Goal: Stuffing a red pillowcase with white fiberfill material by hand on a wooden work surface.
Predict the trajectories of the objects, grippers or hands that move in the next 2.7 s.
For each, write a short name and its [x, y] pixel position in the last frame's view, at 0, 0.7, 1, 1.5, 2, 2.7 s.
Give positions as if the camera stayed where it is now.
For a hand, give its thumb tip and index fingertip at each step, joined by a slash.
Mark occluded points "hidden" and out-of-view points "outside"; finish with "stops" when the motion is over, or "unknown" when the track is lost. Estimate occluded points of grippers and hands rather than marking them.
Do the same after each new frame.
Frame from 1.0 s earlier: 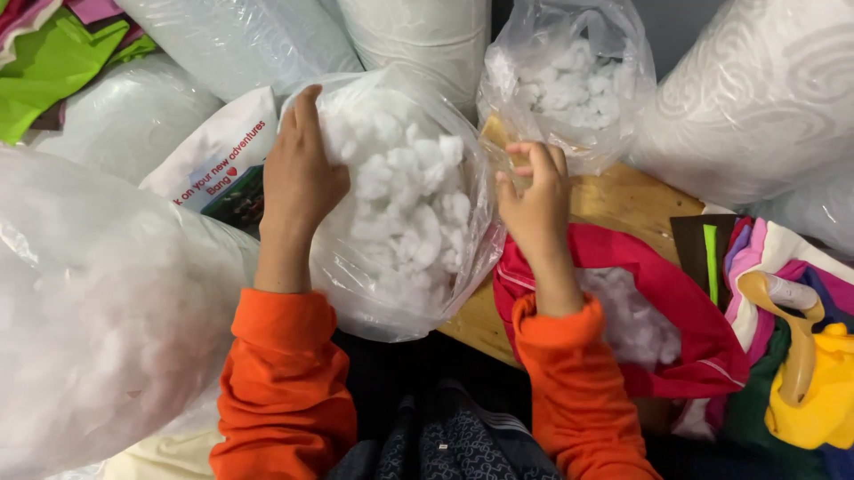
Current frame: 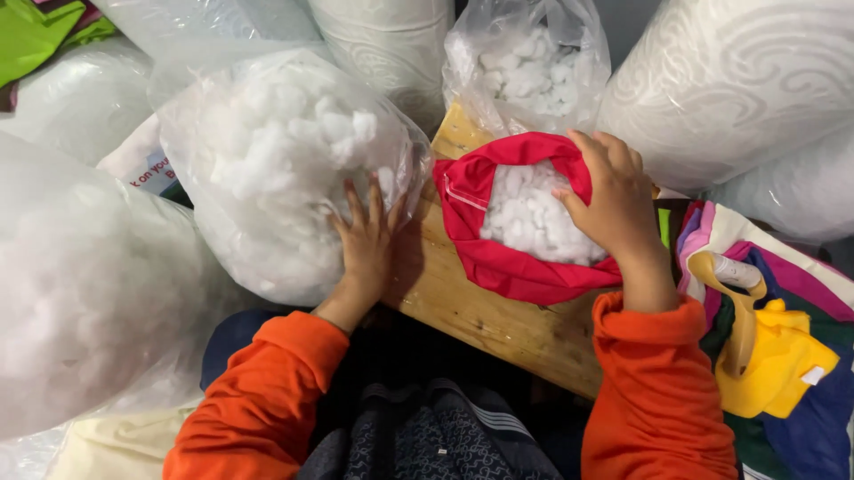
red pillowcase: [534, 217] [529, 221] [529, 221] [529, 221] [529, 221] [548, 231]
handful of white fiberfill: hidden hidden hidden [360, 154] [601, 223] [565, 182]
left hand: [382, 231]/[405, 194] [393, 235]/[394, 225] [339, 227]/[318, 200] [353, 208]/[301, 114] [606, 248]/[559, 137] [557, 155]/[563, 160]
right hand: [560, 196]/[571, 133] [279, 174]/[260, 156] [317, 189]/[308, 171] [371, 169]/[396, 163] [609, 208]/[622, 204] [554, 312]/[545, 307]

